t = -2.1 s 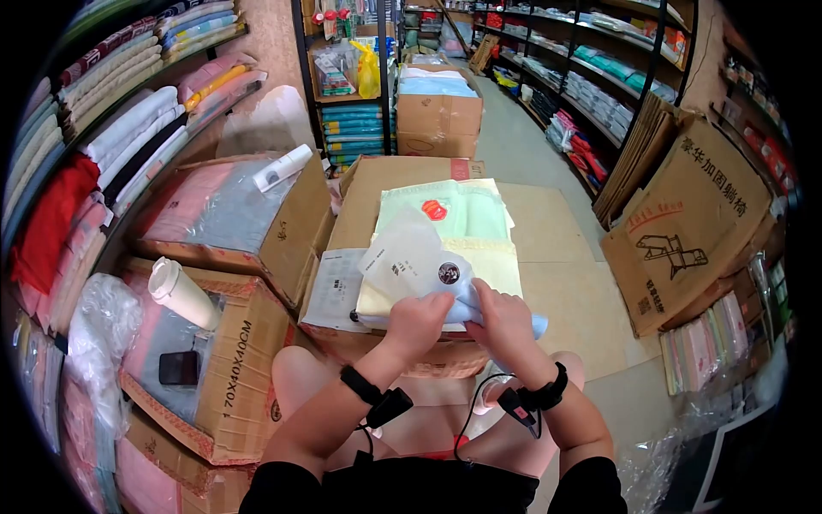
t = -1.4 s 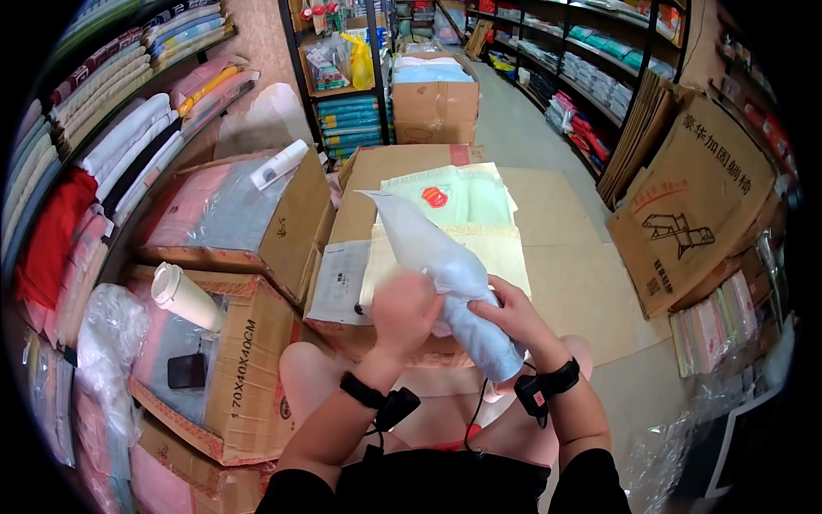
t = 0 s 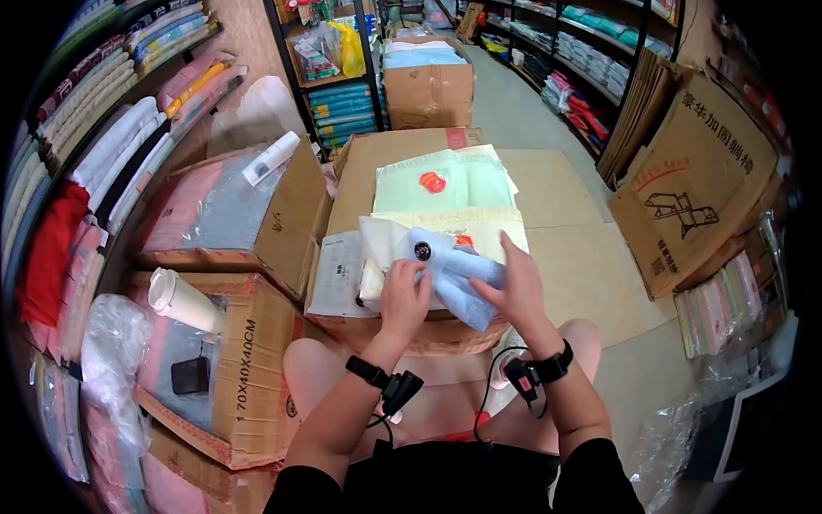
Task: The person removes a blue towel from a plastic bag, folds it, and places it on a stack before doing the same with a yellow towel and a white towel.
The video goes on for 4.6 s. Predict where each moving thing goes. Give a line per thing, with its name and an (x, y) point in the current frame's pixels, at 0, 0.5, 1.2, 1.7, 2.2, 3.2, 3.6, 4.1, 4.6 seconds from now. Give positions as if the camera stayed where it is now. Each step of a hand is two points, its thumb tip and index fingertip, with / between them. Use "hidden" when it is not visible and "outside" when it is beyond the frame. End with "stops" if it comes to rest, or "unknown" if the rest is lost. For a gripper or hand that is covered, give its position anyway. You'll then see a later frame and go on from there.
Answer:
light blue towel: (453, 274) (436, 282) (404, 284) (432, 273) (442, 260) (440, 253) (450, 257) (442, 242) (432, 252)
frosted plastic bag with black logo: (402, 249) (396, 255) (370, 243) (389, 234) (406, 210) (422, 225) (432, 222) (427, 225) (422, 234)
left hand: (426, 274)/(422, 266) (418, 284)/(406, 273) (401, 278)/(400, 274) (416, 274)/(403, 263) (416, 282)/(414, 279) (480, 291)/(472, 282) (430, 296)/(423, 296) (431, 290)/(436, 298) (422, 265)/(414, 260)
right hand: (474, 282)/(498, 230) (458, 303)/(458, 272) (441, 313)/(427, 287) (453, 295)/(457, 260) (471, 280)/(471, 261) (457, 294)/(465, 272) (477, 283)/(478, 262) (461, 264)/(463, 241) (451, 291)/(467, 259)

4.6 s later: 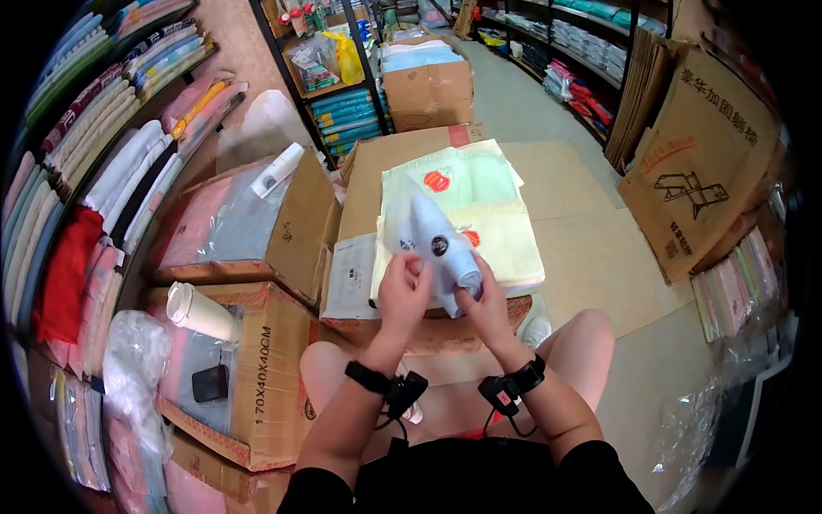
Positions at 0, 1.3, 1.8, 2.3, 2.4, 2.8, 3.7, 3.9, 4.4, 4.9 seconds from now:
light blue towel: (437, 249) (441, 232) (412, 253) (444, 269) (441, 276) (441, 291) (431, 274) (426, 273) (418, 259) (429, 270)
frosted plastic bag with black logo: (425, 233) (435, 230) (406, 251) (447, 269) (444, 276) (443, 291) (431, 274) (426, 273) (421, 259) (434, 274)
left hand: (426, 263)/(418, 259) (463, 311)/(456, 307) (451, 275)/(449, 271) (398, 264)/(378, 249) (392, 262)/(382, 251) (395, 271)/(395, 260) (390, 275)/(392, 266) (383, 272)/(386, 263) (369, 245)/(373, 242) (459, 291)/(457, 260)
right hand: (457, 287)/(471, 255) (472, 268)/(475, 253) (450, 297)/(455, 272) (484, 273)/(475, 264) (486, 270)/(478, 263) (486, 263)/(480, 266) (492, 265)/(496, 260) (480, 282)/(490, 282) (477, 284)/(479, 287) (490, 284)/(487, 289)

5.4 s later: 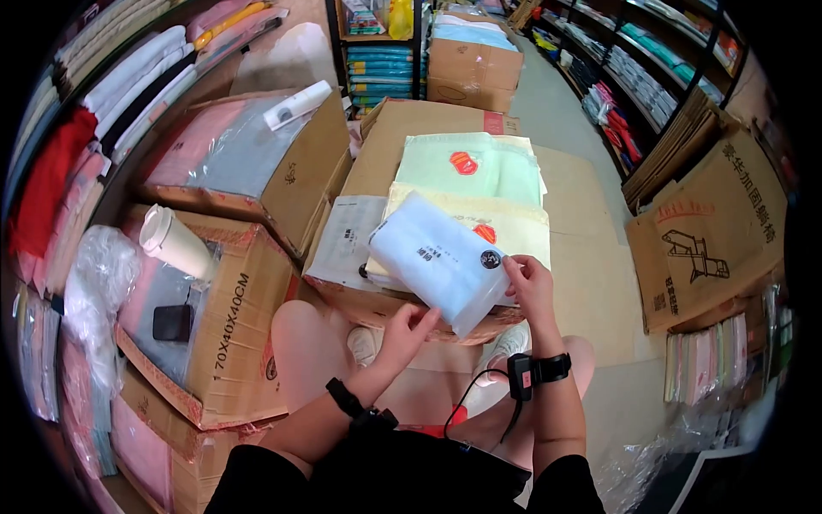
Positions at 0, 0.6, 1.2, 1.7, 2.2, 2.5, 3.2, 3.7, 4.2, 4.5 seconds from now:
light blue towel: (434, 257) (454, 252) (452, 252) (451, 253) stops
left hand: (436, 310)/(427, 311) (415, 293)/(426, 298) (412, 299)/(422, 292) (446, 308)/(450, 307) (465, 316)/(468, 314) (470, 323)/(470, 321) (460, 323)/(462, 325) (449, 318)/(452, 322) (446, 323)/(446, 323) (432, 313)/(433, 315)
right hand: (508, 257)/(511, 259) (495, 310)/(492, 309) (487, 305)/(474, 308) (480, 317)/(474, 327) (483, 321)/(480, 333) (480, 323)/(481, 334) (477, 324)/(478, 337) (474, 325)/(477, 340) stops

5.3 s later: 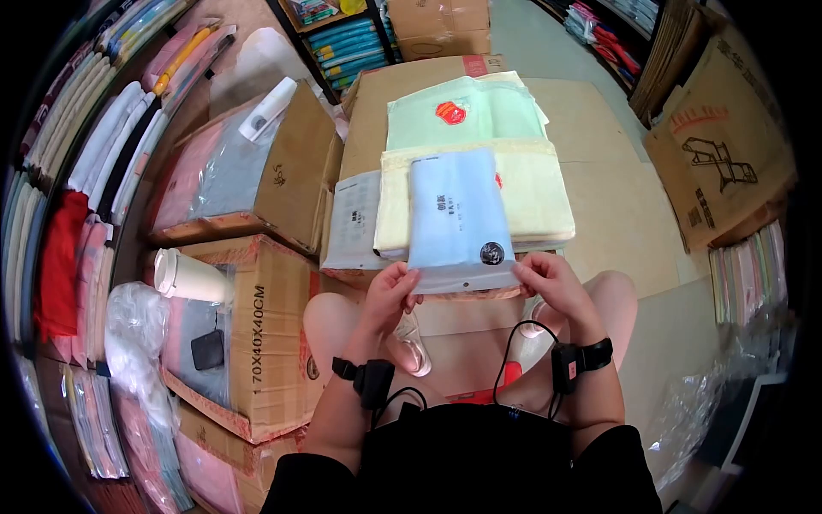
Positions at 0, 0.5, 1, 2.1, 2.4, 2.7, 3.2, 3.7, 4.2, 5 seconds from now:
light blue towel: (457, 211) (453, 213) (452, 215) (454, 213) (453, 213) (462, 208) (465, 214) (450, 212) (448, 209) (474, 217)
frosted plastic bag with black logo: (459, 220) (451, 222) (451, 224) (454, 222) (453, 222) (464, 217) (470, 221) (452, 220) (450, 217) (479, 222)
left hand: (412, 264)/(415, 276) (468, 280)/(472, 284) (449, 277)/(447, 277) (410, 272)/(412, 273) (396, 271)/(402, 275) (424, 274)/(440, 279) (462, 289)/(473, 307) (443, 280)/(455, 287) (411, 272)/(415, 277) (484, 298)/(491, 309)
right hand: (517, 264)/(521, 276) (498, 280)/(504, 292) (498, 277)/(506, 290) (501, 273)/(507, 286) (502, 271)/(508, 284) (531, 242)/(522, 255) (501, 254)/(496, 263) (516, 246)/(510, 264) (505, 262)/(501, 278) (505, 250)/(498, 249)

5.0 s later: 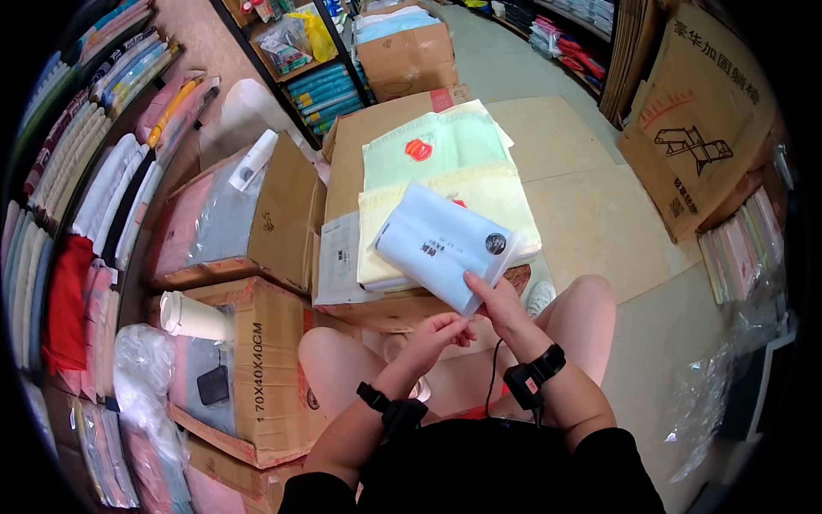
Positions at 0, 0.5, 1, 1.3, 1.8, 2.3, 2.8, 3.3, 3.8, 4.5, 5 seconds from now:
light blue towel: (442, 244) (433, 274) (375, 235) (211, 110) hidden hidden hidden hidden hidden hidden hidden
frosted plastic bag with black logo: (447, 248) (436, 272) (379, 234) (213, 109) hidden hidden hidden hidden hidden hidden hidden
pale yellow towel: (469, 202) (469, 202) (469, 202) (469, 202) (469, 202) (420, 221) (402, 165) (406, 188) (434, 227) (469, 211) (421, 208)
left hand: (458, 316)/(467, 326) (389, 298)/(393, 280) (325, 239)/(339, 238) (222, 158)/(233, 151) (368, 264)/(361, 275) (373, 251)/(373, 265) (401, 251)/(395, 237) (343, 221)/(320, 198) (376, 258)/(379, 257) (472, 246)/(459, 230) (457, 265)/(449, 228)
right hand: (473, 270)/(469, 271) (485, 275)/(476, 267) (522, 243)/(508, 254) (510, 249)/(500, 259) (503, 257)/(493, 266) (480, 272)/(475, 278) (427, 180)/(427, 160) (507, 151)/(504, 136) (524, 213)/(522, 207) (517, 222)/(514, 217) (468, 251)/(447, 227)

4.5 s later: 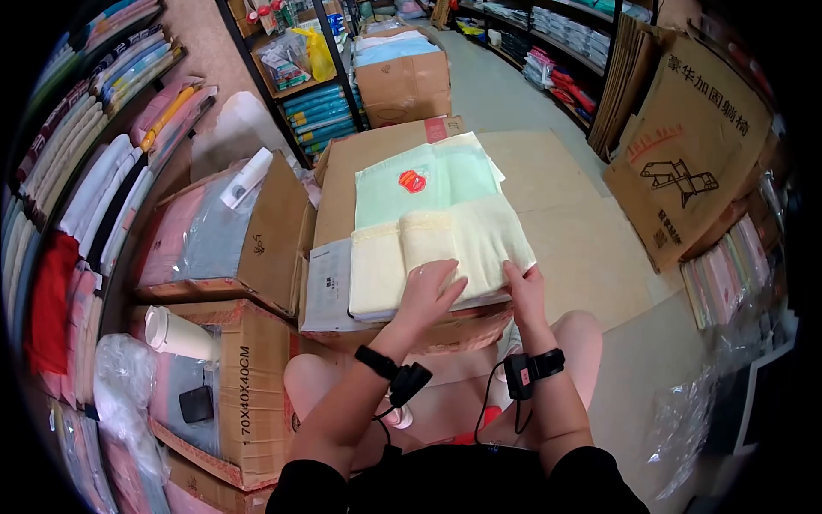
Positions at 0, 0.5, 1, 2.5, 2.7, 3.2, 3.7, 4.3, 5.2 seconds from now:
pale yellow towel: (465, 249) (415, 244) (408, 247) (412, 259) (427, 253) (438, 300) (441, 280) (430, 259) (401, 262)
left hand: (464, 282)/(452, 264) (448, 298)/(441, 262) (434, 291)/(423, 258) (411, 274)/(399, 271) (415, 286)/(421, 280) (402, 317)/(406, 287) (406, 287)/(406, 276) (402, 258)/(403, 264) (396, 284)/(393, 297)
right hand: (508, 259)/(505, 253) (460, 286)/(440, 263) (471, 273)/(453, 248) (444, 267)/(454, 253) (454, 265)/(461, 249) (540, 243)/(507, 234) (499, 255)/(500, 235) (480, 247)/(492, 223) (411, 275)/(398, 261)

